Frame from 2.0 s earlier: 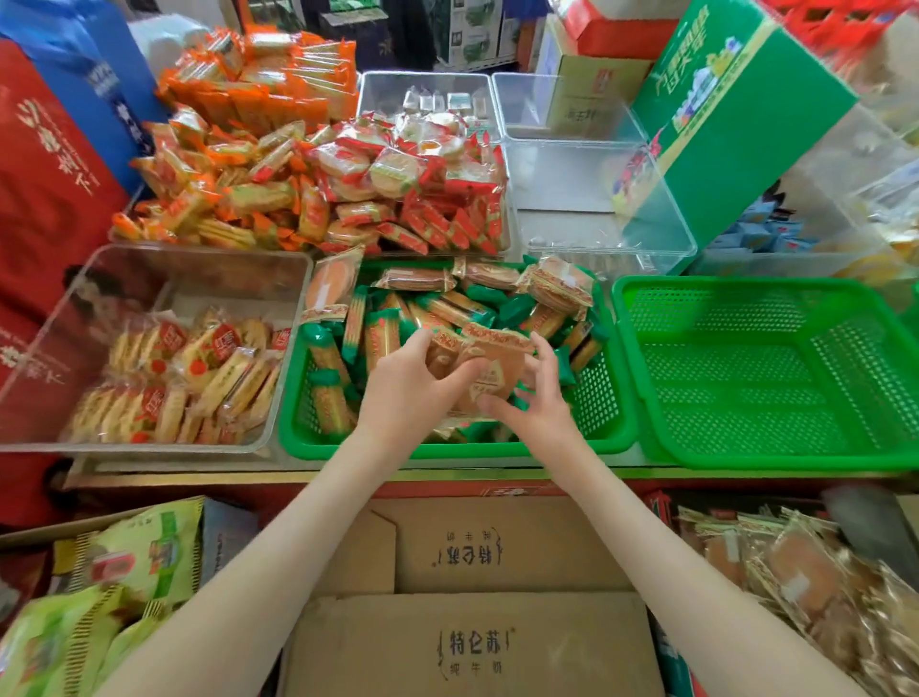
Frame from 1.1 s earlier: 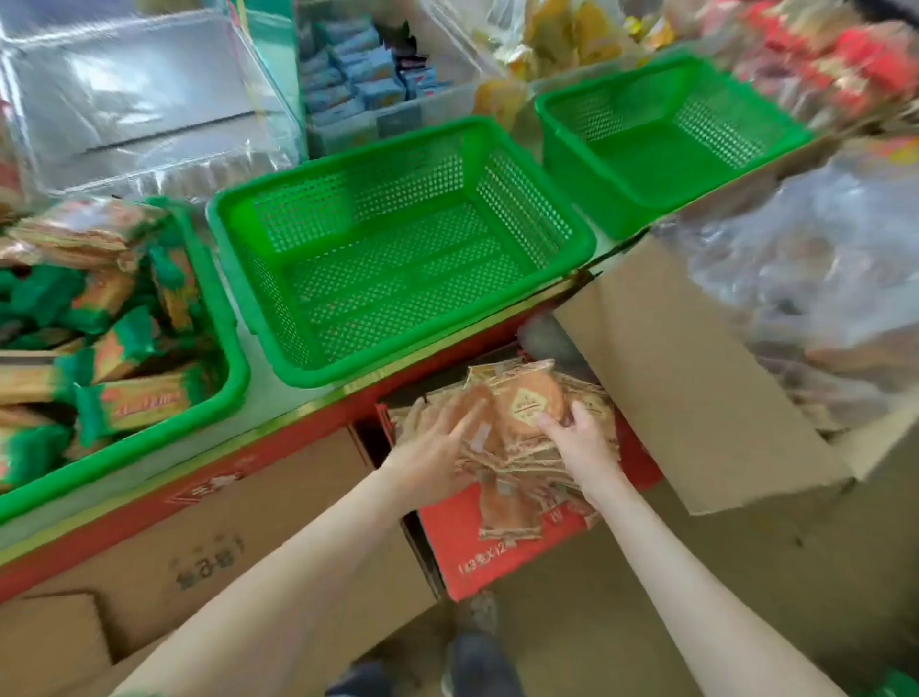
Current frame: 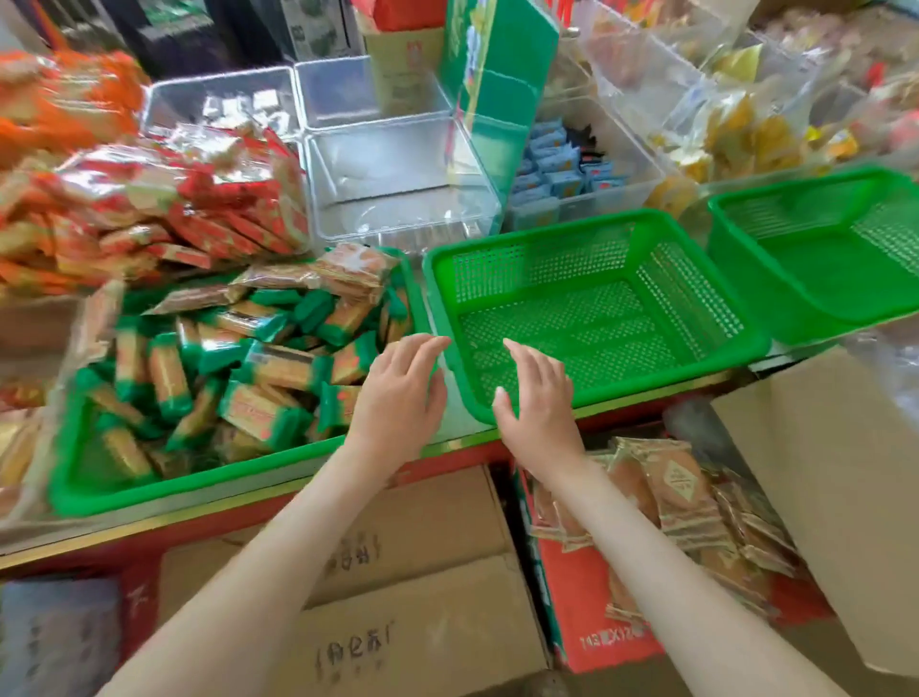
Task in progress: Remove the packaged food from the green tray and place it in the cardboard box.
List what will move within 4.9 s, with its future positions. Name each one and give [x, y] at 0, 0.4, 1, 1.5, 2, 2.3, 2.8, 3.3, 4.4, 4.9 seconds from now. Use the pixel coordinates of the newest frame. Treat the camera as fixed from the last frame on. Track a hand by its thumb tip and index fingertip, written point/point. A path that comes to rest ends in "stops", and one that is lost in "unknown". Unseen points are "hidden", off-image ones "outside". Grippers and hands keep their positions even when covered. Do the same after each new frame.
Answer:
round brown cake packet: [98, 319] [98, 319] [97, 308] [44, 303] [323, 357] [505, 451] [604, 471] [607, 463] hidden hidden
round brown cake packet: [197, 297] [197, 297] [178, 295] [172, 287] [298, 348] [502, 482] [664, 463] [681, 476] hidden hidden
round brown cake packet: [276, 276] [276, 276] [276, 276] [276, 276] [276, 276] [276, 276] [276, 276] [276, 276] [289, 272] [300, 299]
stack of round brown cake packets: [353, 269] [353, 269] [353, 269] [353, 269] [353, 269] [353, 269] [353, 269] [353, 269] [332, 267] [397, 296]
left hand: [436, 369]/[439, 340] [186, 392]/[169, 353] [96, 329]/[67, 306] outside [235, 366]/[246, 350] [444, 467]/[447, 453] [583, 501]/[600, 444] [603, 489]/[598, 442] [267, 293]/[273, 263] [269, 325]/[271, 307]
right hand: [501, 390]/[505, 351] [255, 359]/[257, 309] [195, 319]/[185, 281] [177, 297]/[182, 286] [317, 356]/[313, 349] [508, 452]/[523, 429] [611, 471]/[630, 436] [623, 462]/[633, 429] [347, 289]/[344, 245] [395, 336]/[411, 282]

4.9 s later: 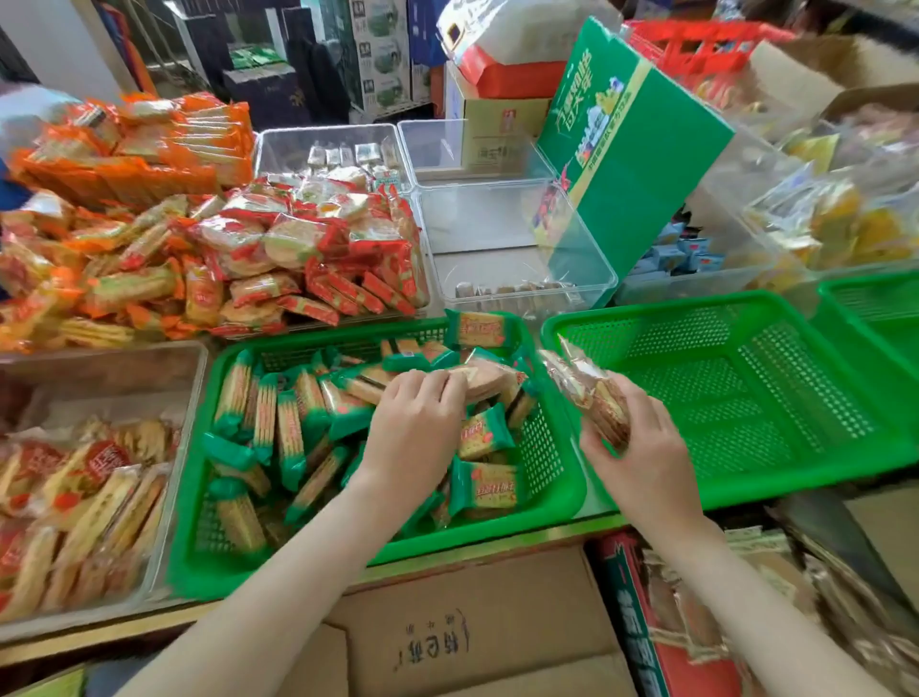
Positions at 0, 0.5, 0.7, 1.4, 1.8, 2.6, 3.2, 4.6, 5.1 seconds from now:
round brown cake packet: [477, 381] [735, 589] [761, 623] [748, 638] [760, 649] [845, 646] [876, 622] [768, 613] [768, 613]
stack of round brown cake packets: [590, 391] [831, 656] outside outside outside stops
green-ended cracker packet with black stripe: hidden hidden hidden hidden hidden hidden hidden [426, 447] [454, 449]
left hand: [440, 405]/[446, 387] [679, 603]/[711, 572] [700, 641]/[750, 613] [730, 663]/[740, 634] [730, 679]/[758, 647] [802, 674]/[821, 645] [820, 642]/[802, 572] [379, 503]/[366, 458] [363, 530]/[342, 468]
right hand: [581, 432]/[605, 378] outside/[851, 630] outside outside outside [885, 690]/[833, 655] [902, 646]/outside [446, 477]/[446, 417] [467, 479]/[468, 425]

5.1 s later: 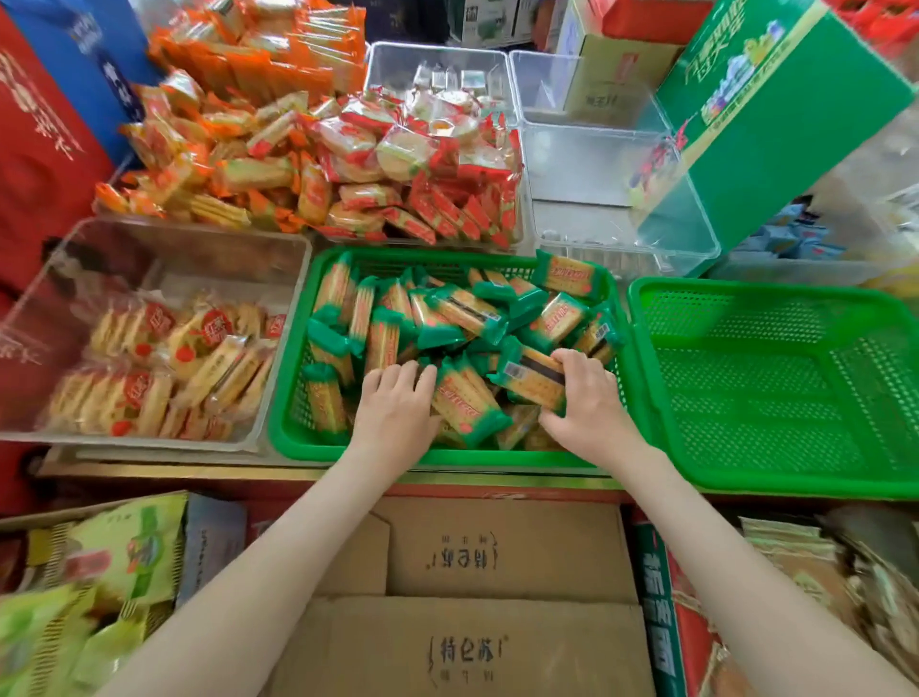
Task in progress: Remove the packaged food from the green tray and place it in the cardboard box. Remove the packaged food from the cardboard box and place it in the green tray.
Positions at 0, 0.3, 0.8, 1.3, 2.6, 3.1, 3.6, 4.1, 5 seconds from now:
green-ended cracker packet: [465, 400] [473, 397] [480, 405] [519, 536] [555, 542] stops
green-ended cracker packet with black stripe: [531, 377] [556, 375] [570, 406] [607, 555] [588, 545] stops
green-ended cracker packet: hidden hidden hidden [472, 395] [472, 395] [484, 410] [490, 335] [495, 346] [537, 554]
pair of green-ended cracker packets: hidden hidden [548, 378] [548, 378] [548, 378] [538, 389] [547, 344] [547, 353] [599, 571]
left hand: [431, 434]/[420, 376] [494, 416]/[439, 359] [489, 408]/[455, 379] [518, 525]/[488, 492] [521, 442]/[521, 425] [436, 416]/[472, 388] [471, 337]/[484, 304] [467, 351]/[480, 294] [496, 541]/[512, 519]
right hand: [538, 407]/[547, 359] [562, 411]/[572, 371] [577, 441]/[599, 405] [610, 589]/[621, 543] [568, 431]/[564, 400] [549, 403]/[538, 358] [558, 357]/[533, 316] [586, 359]/[546, 325] [589, 596]/[604, 531]

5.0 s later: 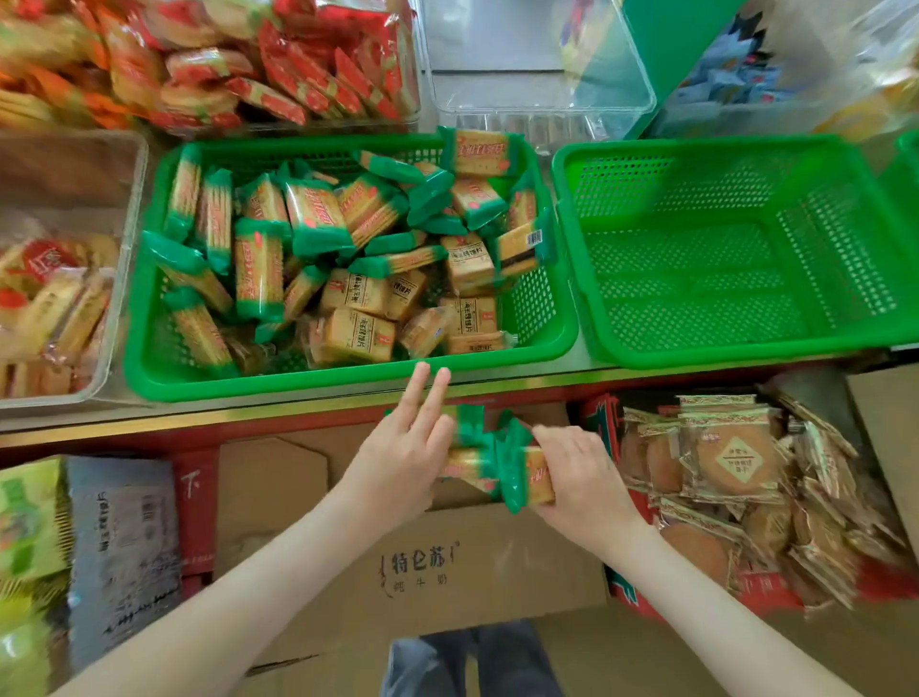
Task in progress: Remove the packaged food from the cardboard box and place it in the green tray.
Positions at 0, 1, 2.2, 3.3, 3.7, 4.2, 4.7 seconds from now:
green-ended cracker packet: [462, 424] [455, 451] [447, 454] stops
green-ended cracker packet: [462, 463] [457, 494] [445, 494] stops
pair of green-ended cracker packets: [530, 470] [522, 495] [529, 498] stops
green-ended cracker packet: [258, 269] [258, 269] [216, 272] [298, 413] [342, 593] [338, 602] [334, 605]
green-ended cracker packet with black stripe: [294, 302] [294, 302] [279, 274] [300, 335] [357, 518] [364, 521] [375, 525]
green-ended cracker packet with black stripe: [520, 241] [520, 241] [521, 246] [387, 299] [441, 561] [426, 560] [446, 568]
left hand: [414, 456]/[432, 432] [458, 501]/[464, 448] [284, 303]/[230, 236] [266, 412]/[263, 386] [299, 594]/[312, 570] [353, 633]/[349, 577] [302, 444]/[281, 414]
right hand: [523, 495]/[534, 429] [528, 533]/[529, 462] [520, 291]/[548, 237] [386, 329]/[399, 285] [431, 589]/[438, 529] [434, 562]/[426, 521] [385, 438]/[370, 406]

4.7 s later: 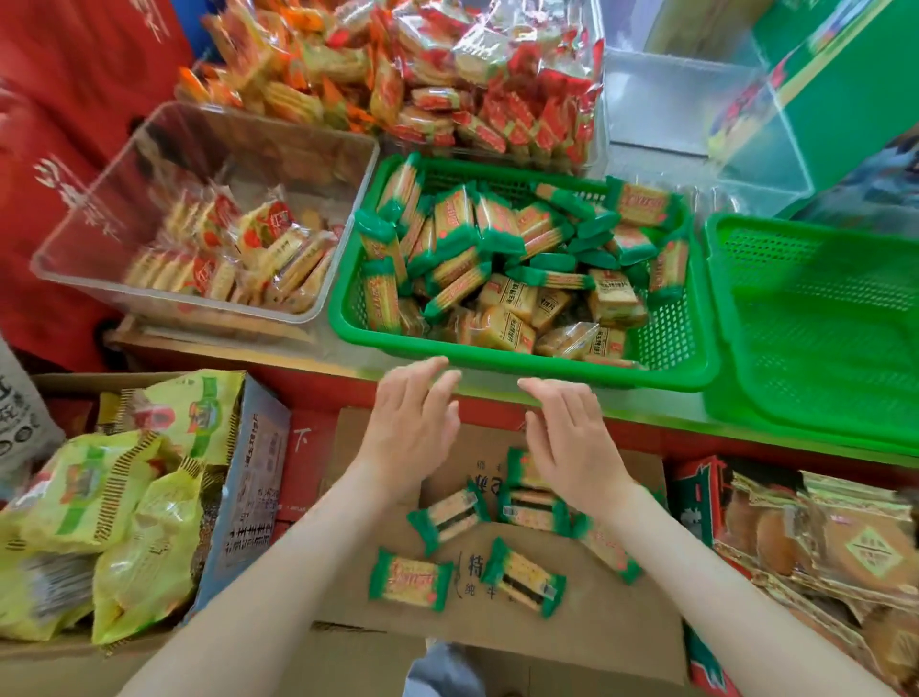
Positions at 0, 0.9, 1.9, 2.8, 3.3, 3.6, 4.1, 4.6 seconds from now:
green-ended cracker packet: [381, 299] [379, 270] [433, 469] [421, 478] [414, 482] stops
green-ended cracker packet: [551, 279] [554, 279] [532, 534] [525, 520] stops
green-ended cracker packet: [454, 217] [454, 217] [454, 217] [454, 217] [454, 217] [455, 212] [466, 227] [488, 325]
bunch of green-ended cracker packets: [538, 230] [538, 230] [538, 230] [538, 230] [538, 230] [541, 230] [557, 254] [581, 351]
left hand: [451, 401]/[446, 367] [408, 303]/[404, 272] [403, 507]/[486, 467] [479, 439]/[497, 409] [474, 277]/[461, 198] [470, 280]/[472, 213] [454, 282]/[459, 230] [460, 356]/[476, 322]
right hand: [532, 411]/[525, 379] [569, 296]/[575, 250] [530, 533]/[540, 495] [529, 424]/[516, 389] [568, 254]/[551, 172] [574, 261]/[545, 204] [594, 267]/[581, 228] [622, 355]/[613, 310]

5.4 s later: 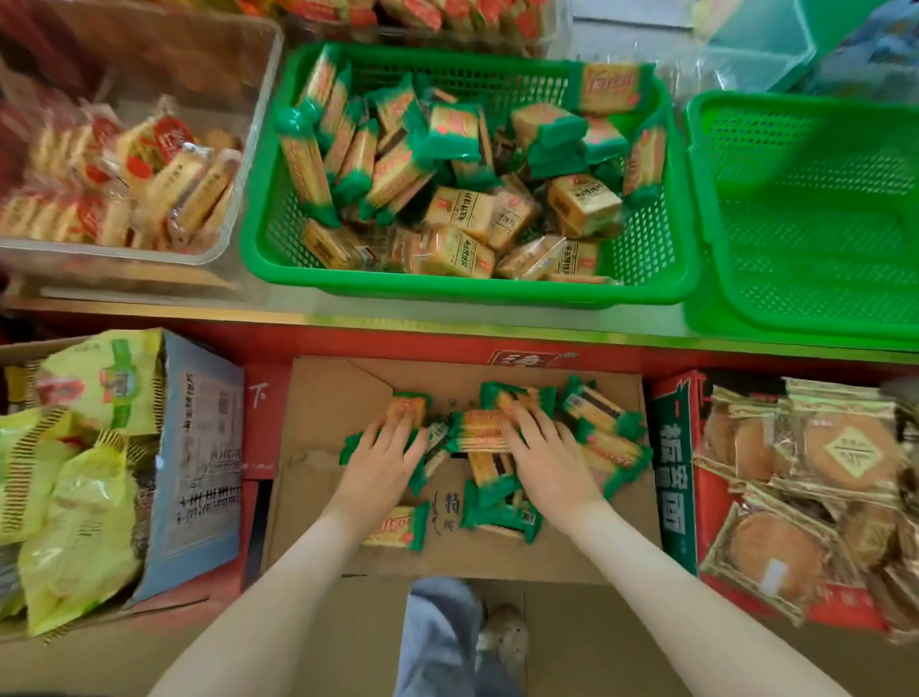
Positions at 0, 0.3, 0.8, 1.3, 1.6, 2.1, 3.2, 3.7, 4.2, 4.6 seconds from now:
green-ended cracker packet: [306, 170] [306, 170] [306, 170] [310, 150] [316, 161] [337, 173] [413, 433] [442, 442] [437, 435] [437, 435]
green-ended cracker packet: [454, 131] [454, 131] [454, 131] [463, 119] [464, 137] [459, 193] [564, 436] [553, 453] stops
left hand: [378, 491]/[404, 441] [459, 473]/[440, 416] [454, 326]/[453, 315] [377, 176]/[338, 111] [389, 204]/[347, 139] [333, 252]/[346, 203] [420, 445]/[475, 385] [473, 465]/[472, 423] [460, 243]/[473, 203] [438, 173]/[404, 116]
right hand: [541, 499]/[513, 437] [515, 473]/[508, 413] [511, 387]/[493, 354] [448, 189]/[405, 125] [466, 220]/[434, 171] [538, 233]/[491, 163] [598, 474]/[591, 416] [575, 489]/[573, 424] [542, 227]/[563, 171] [528, 165]/[537, 126]

